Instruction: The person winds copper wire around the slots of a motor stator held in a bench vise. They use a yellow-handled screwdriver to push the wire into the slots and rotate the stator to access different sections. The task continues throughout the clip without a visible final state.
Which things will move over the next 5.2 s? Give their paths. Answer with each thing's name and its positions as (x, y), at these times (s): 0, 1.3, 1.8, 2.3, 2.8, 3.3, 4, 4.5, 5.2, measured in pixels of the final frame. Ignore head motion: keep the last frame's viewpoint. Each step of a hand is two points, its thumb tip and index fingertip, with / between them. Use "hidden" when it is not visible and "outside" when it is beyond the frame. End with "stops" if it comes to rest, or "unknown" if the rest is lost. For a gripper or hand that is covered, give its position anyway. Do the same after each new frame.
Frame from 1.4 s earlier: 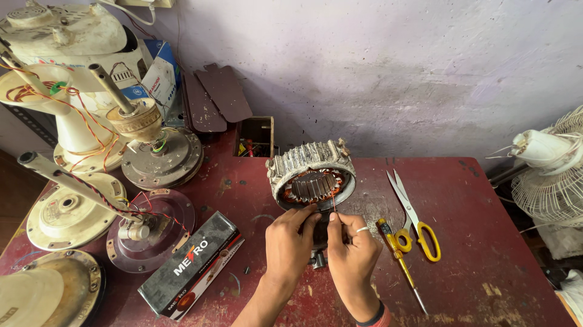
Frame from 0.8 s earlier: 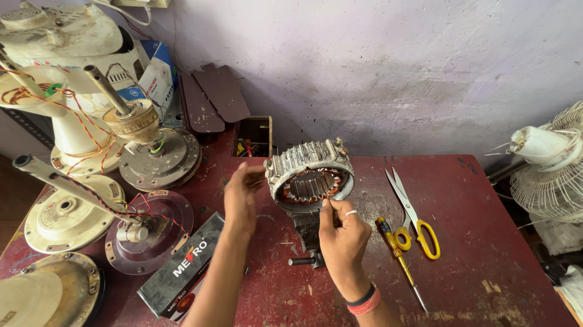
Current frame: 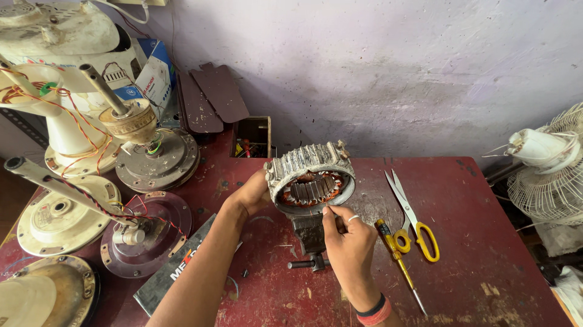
thin copper wire strand: (325, 203) (333, 219) (336, 225) (336, 227) (336, 230) (338, 232) (328, 224) (328, 224) (324, 200)
left hand: (285, 168)/(300, 172) (316, 216)/(304, 183) (317, 217)/(307, 183) (317, 212)/(306, 185) (320, 212)/(307, 184) (321, 210)/(305, 183) (319, 209)/(303, 184) (320, 213)/(303, 184) (294, 222)/(292, 183)
right hand: (326, 212)/(327, 210) (339, 238)/(338, 236) (346, 249)/(346, 247) (349, 259)/(350, 256) (348, 263)/(350, 259) (350, 269)/(349, 265) (338, 263)/(337, 259) (328, 234)/(334, 225) (327, 206)/(328, 206)

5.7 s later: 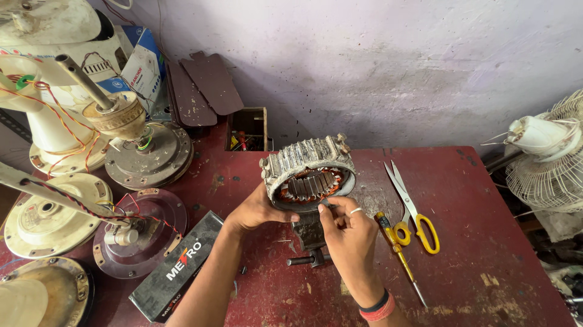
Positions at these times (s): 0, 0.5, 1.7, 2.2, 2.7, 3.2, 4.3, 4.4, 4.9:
thin copper wire strand: (322, 201) (324, 197) (325, 206) (326, 208) (337, 215) stops
left hand: (297, 221)/(295, 172) (311, 215)/(304, 179) (317, 206)/(305, 177) (319, 206)/(305, 177) (318, 205)/(303, 178) (316, 204)/(301, 176) (318, 202)/(307, 177) stops
right hand: (323, 207)/(328, 202) (325, 201)/(329, 205) (326, 212)/(328, 215) (327, 217)/(329, 219) (340, 201)/(361, 188) (321, 200)/(321, 155) (322, 202)/(320, 170) (323, 203)/(320, 171) (323, 198)/(323, 170)

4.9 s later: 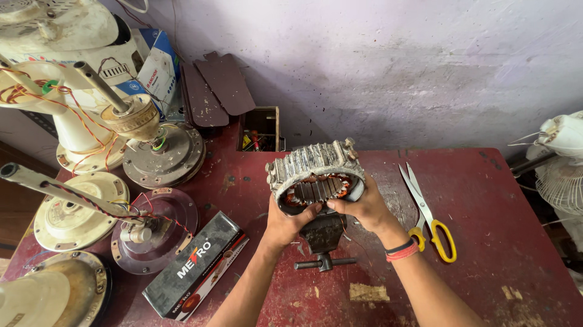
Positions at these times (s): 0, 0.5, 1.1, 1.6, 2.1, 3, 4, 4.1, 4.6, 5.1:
left hand: (321, 208)/(313, 185) (322, 209)/(311, 185) (320, 210)/(309, 185) (322, 209)/(310, 185) (321, 210)/(307, 185) (321, 210)/(309, 185) (317, 207)/(312, 188) (317, 208)/(313, 192) (318, 208)/(313, 188) (315, 212)/(294, 182)
right hand: (330, 205)/(331, 175) (339, 222)/(352, 211) (347, 247)/(345, 241) outside (338, 232)/(348, 218) outside (333, 204)/(332, 163) (333, 204)/(332, 167) (330, 204)/(331, 172) (341, 223)/(360, 212)

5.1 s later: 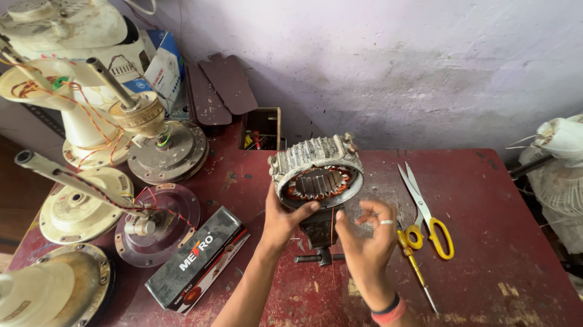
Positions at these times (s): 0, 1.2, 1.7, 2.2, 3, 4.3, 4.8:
thin copper wire strand: (332, 227) (336, 248) (331, 211) (339, 215) (333, 213) (328, 196) (330, 194)
left hand: (316, 206)/(296, 177) (330, 234)/(331, 222) (321, 219)/(314, 216) (319, 213)/(317, 211) (322, 214)/(319, 207) (246, 196)/(258, 192) (275, 143)/(303, 155)
right hand: (341, 216)/(360, 206) (345, 267)/(350, 266) (337, 210)/(344, 212) (348, 275)/(351, 266) (331, 233)/(335, 229) (330, 205)/(332, 199) (330, 202)/(334, 195)

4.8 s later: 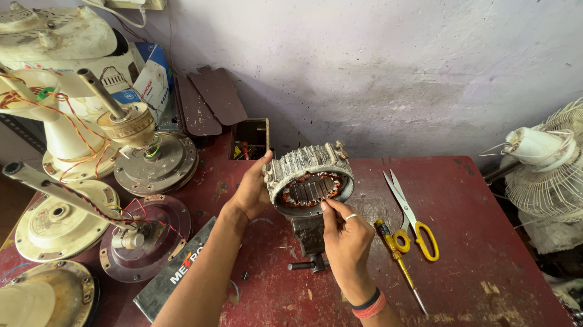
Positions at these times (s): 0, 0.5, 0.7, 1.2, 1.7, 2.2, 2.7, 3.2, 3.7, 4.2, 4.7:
thin copper wire strand: (323, 199) (321, 200) (323, 204) (326, 205) (326, 206) (331, 213) (332, 215) (335, 218) (337, 221) (333, 223) (328, 213)
left hand: (269, 151)/(296, 162) (276, 158)/(299, 165) (277, 160)/(300, 166) (282, 219)/(272, 169) (320, 216)/(305, 181) (318, 216)/(307, 182) (317, 212)/(303, 182) (318, 214)/(305, 184) (319, 211)/(303, 183) stops
right hand: (324, 207)/(328, 200) (323, 207)/(327, 200) (324, 210)/(328, 203) (327, 211)/(329, 207) (329, 216)/(330, 211) (336, 231)/(338, 225) (337, 233)/(340, 226) (342, 236)/(343, 229) (344, 241)/(345, 232) (342, 247)/(343, 241) (349, 245)/(358, 230)

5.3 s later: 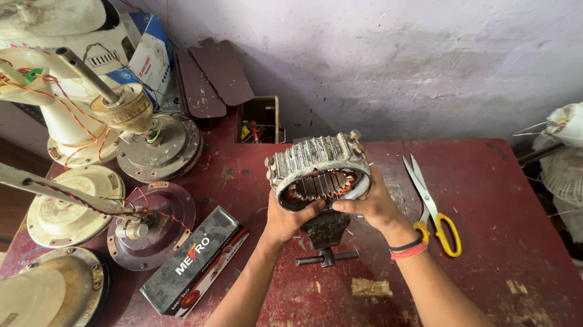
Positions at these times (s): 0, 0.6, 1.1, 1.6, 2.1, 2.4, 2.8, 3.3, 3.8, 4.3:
yellow-handled screwdriver: (412, 249) (412, 249) (412, 249) (412, 249) (412, 249) (412, 249) (412, 252) (412, 256) (390, 275) (360, 265)
left hand: (324, 205)/(315, 179) (322, 205)/(315, 191) (324, 206)/(318, 191) (325, 204)/(317, 186) (327, 206)/(316, 179) stops
right hand: (338, 206)/(342, 149) (336, 198)/(335, 149) (332, 198)/(330, 168) (331, 200)/(325, 175) (333, 202)/(330, 168) (335, 204)/(329, 168) (370, 215)/(369, 173) (411, 272)/(413, 263) (361, 257)/(369, 254) (337, 243)/(345, 239)

